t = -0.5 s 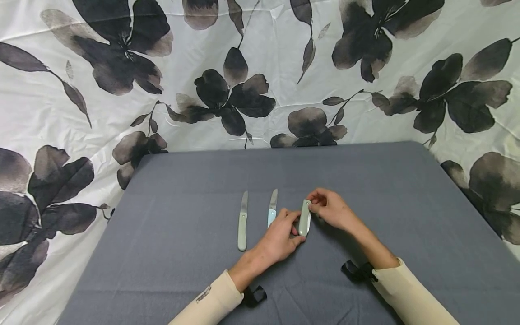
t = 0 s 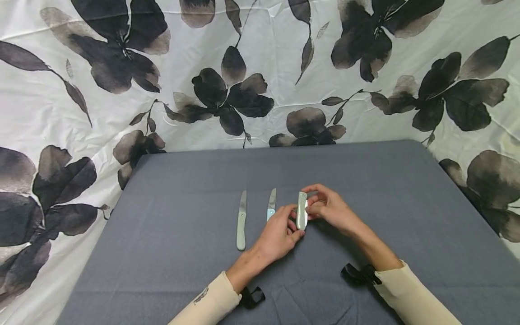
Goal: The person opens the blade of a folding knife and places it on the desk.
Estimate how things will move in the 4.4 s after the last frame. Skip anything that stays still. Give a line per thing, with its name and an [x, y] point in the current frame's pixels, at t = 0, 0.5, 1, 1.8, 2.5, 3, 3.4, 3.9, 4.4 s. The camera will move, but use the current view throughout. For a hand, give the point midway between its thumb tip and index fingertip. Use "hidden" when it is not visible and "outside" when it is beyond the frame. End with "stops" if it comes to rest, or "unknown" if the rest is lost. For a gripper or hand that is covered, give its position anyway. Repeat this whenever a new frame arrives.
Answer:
pale green folding knife: [301, 211] [298, 205] [296, 207] [293, 214] stops
left hand: [309, 220] [304, 205] [303, 203] [300, 211] stops

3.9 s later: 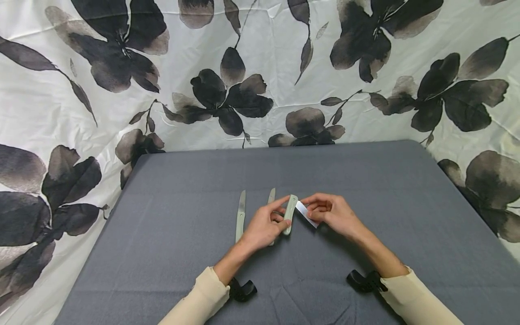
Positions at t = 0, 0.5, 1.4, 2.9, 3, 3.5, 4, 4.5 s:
pale green folding knife: [291, 213] [291, 214] [289, 219] [290, 219] [290, 220] [291, 222] [293, 224] [295, 227]
left hand: [297, 210] [298, 211] [295, 219] [293, 223] [293, 223] [294, 226] [295, 229] [295, 233]

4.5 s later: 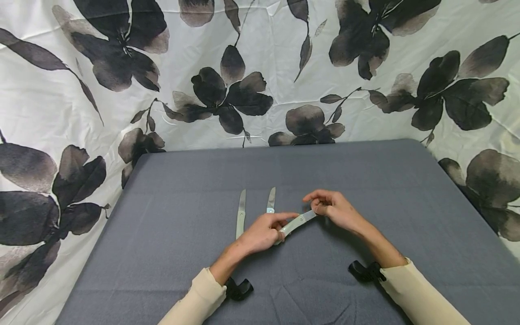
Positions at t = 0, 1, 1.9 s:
pale green folding knife: [296, 222] [300, 214] [305, 212]
left hand: [296, 228] [303, 218] [312, 223]
right hand: [315, 205] [321, 188] [320, 183]

